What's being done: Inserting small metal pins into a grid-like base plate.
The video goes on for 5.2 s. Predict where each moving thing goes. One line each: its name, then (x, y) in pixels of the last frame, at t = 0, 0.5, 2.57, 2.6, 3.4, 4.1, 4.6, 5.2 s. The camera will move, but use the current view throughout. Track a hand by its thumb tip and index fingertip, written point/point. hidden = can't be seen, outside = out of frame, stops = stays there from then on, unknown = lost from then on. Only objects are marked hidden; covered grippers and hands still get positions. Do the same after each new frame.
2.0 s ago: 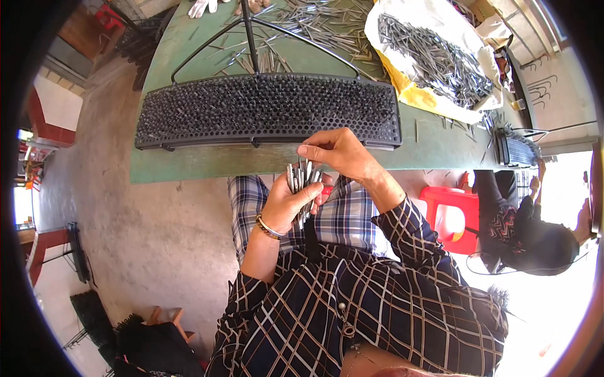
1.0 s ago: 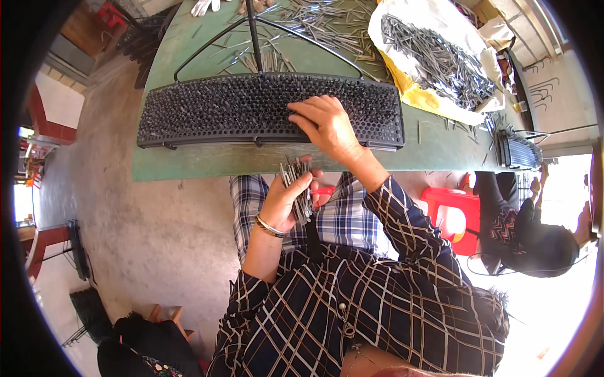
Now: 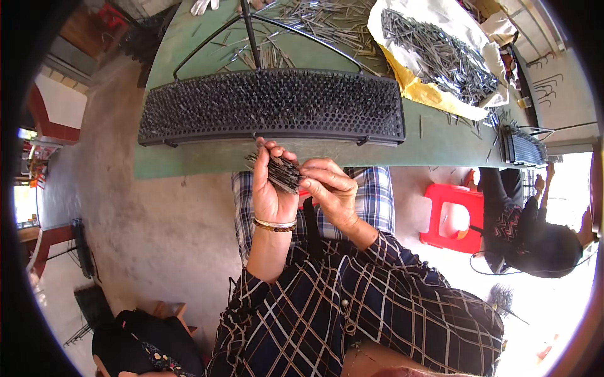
bundle of metal pins: (280, 172) (274, 165) (247, 185) (247, 186) (275, 192) (282, 193) (300, 186) (308, 187)
thin metal pin: hidden (321, 147) (308, 106) (306, 107) hidden hidden hidden hidden
left hand: (259, 152)/(261, 140) (257, 148)/(256, 139) (261, 177)/(254, 171) (262, 179)/(255, 173) (287, 182)/(289, 182) (299, 185)/(296, 180) (317, 182)/(311, 166) (322, 176)/(325, 172)
right hand: (302, 185)/(301, 173) (336, 135)/(333, 130) (311, 113)/(310, 101) (311, 113)/(309, 101) (309, 120)/(307, 110) (305, 122)/(305, 112) (315, 140)/(312, 136) (335, 99)/(335, 91)

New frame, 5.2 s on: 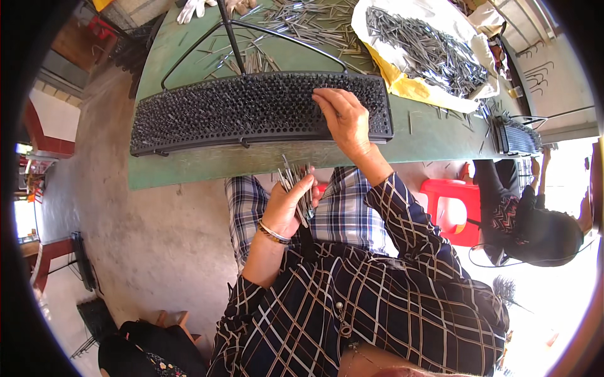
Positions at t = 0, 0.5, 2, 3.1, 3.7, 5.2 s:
right hand: (320, 100)/(319, 92) (304, 153)/(307, 147) (307, 162)/(308, 162) (330, 114)/(331, 103) (315, 163)/(314, 162) (318, 115)/(318, 108)

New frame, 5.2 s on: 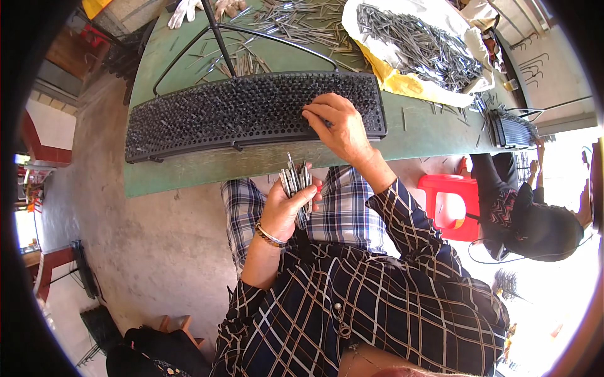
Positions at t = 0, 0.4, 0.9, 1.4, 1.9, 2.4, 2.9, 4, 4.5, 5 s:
bundle of metal pins: (297, 189) (297, 188) (294, 187) (291, 188) (291, 187) (297, 190) (312, 182) (291, 187) (304, 185) (309, 186)
thin metal pin: hidden hidden (303, 173) (300, 119) hidden hidden hidden hidden hidden hidden
thin metal pin: hidden hidden hidden hidden hidden (299, 170) (327, 112) hidden hidden hidden
thin metal pin: hidden hidden hidden hidden hidden hidden hidden hidden (332, 129) (334, 110)
left hand: (313, 186)/(309, 168) (312, 185)/(311, 165) (308, 182)/(310, 170) (302, 178)/(304, 165) (304, 179)/(305, 166) (316, 185)/(316, 168) (329, 177)/(329, 164) (308, 177)/(308, 159) (319, 178)/(320, 164) (325, 181)/(325, 165)
right hand: (310, 116)/(310, 109) (311, 115)/(313, 110) (301, 157)/(303, 153) (306, 107)/(303, 100) (298, 124)/(294, 113) (298, 150)/(298, 151) (335, 99)/(333, 91) (318, 136)/(318, 133) (344, 115)/(341, 115) (342, 105)/(341, 97)

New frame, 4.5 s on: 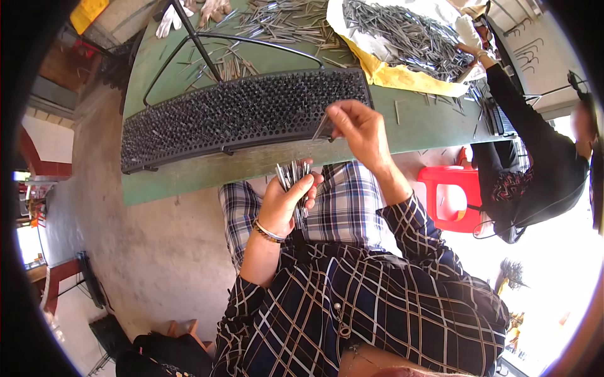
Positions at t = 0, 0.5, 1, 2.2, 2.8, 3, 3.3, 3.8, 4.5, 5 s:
thin metal pin: (320, 127) (322, 108) hidden hidden hidden hidden hidden hidden hidden hidden
thin metal pin: hidden hidden hidden hidden hidden (300, 170) (307, 161) (315, 121) hidden hidden
left hand: (309, 178)/(311, 164) (316, 181)/(316, 165) (316, 182)/(315, 166) (313, 181)/(315, 167) (311, 177)/(309, 159) (309, 179)/(308, 163) (304, 173)/(306, 163) (302, 171)/(307, 173) stops
right hand: (331, 113)/(328, 113) (329, 102)/(328, 94) (325, 108)/(325, 101) (321, 108)/(324, 102) (317, 119)/(323, 111) (302, 161)/(303, 160) (307, 147)/(306, 150) (320, 107)/(319, 107) (311, 106)/(309, 101) (310, 112)/(309, 104)

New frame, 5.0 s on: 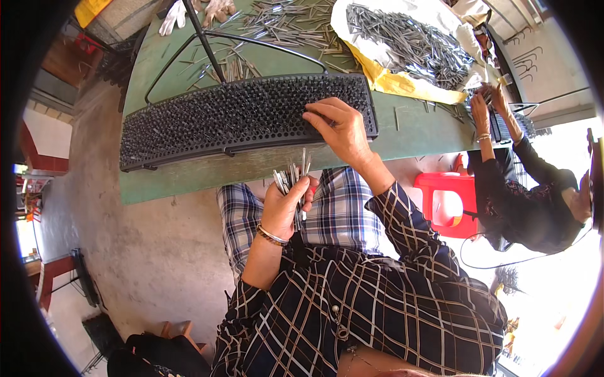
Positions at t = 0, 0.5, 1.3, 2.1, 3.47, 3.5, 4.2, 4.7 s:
bundle of metal pins: (293, 188) (294, 188) (292, 190) (288, 187) (295, 191) (295, 191) (286, 185) (272, 170)
left hand: (306, 178)/(310, 179) (306, 178)/(310, 178) (305, 177)/(310, 167) (302, 176)/(304, 166) (309, 182)/(311, 168) (309, 182)/(310, 168) (299, 175)/(293, 155) (292, 159)/(273, 132)
right hand: (313, 116)/(312, 108) (309, 123)/(307, 113) (310, 110)/(309, 105) (307, 143)/(305, 141) (306, 109)/(304, 103) (305, 111)/(303, 104) (293, 129)/(294, 121) (324, 127)/(307, 121)

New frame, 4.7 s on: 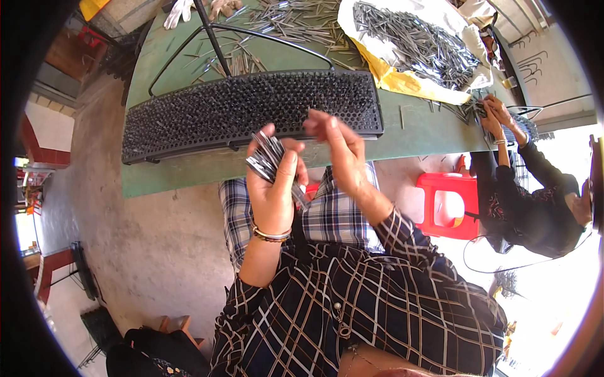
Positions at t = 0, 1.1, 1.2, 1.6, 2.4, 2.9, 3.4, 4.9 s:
bundle of metal pins: (275, 166) (318, 183) (318, 181) (316, 179) (319, 182) (319, 185) (322, 185) (318, 180)
thin metal pin: hidden (336, 173) (337, 171) (335, 155) (341, 104) hidden hidden hidden
left hand: (295, 155)/(275, 128) (334, 175)/(338, 169) (334, 175)/(337, 170) (332, 169)/(332, 167) (330, 175)/(335, 171) (333, 178)/(336, 172) (335, 180)/(339, 174) (333, 174)/(333, 168)
right hand: (327, 124)/(310, 118) (337, 159)/(335, 163) (338, 156)/(336, 159) (339, 148)/(337, 147) (346, 107)/(346, 101) (343, 112)/(343, 104) (344, 114)/(345, 108) (347, 113)/(348, 103)

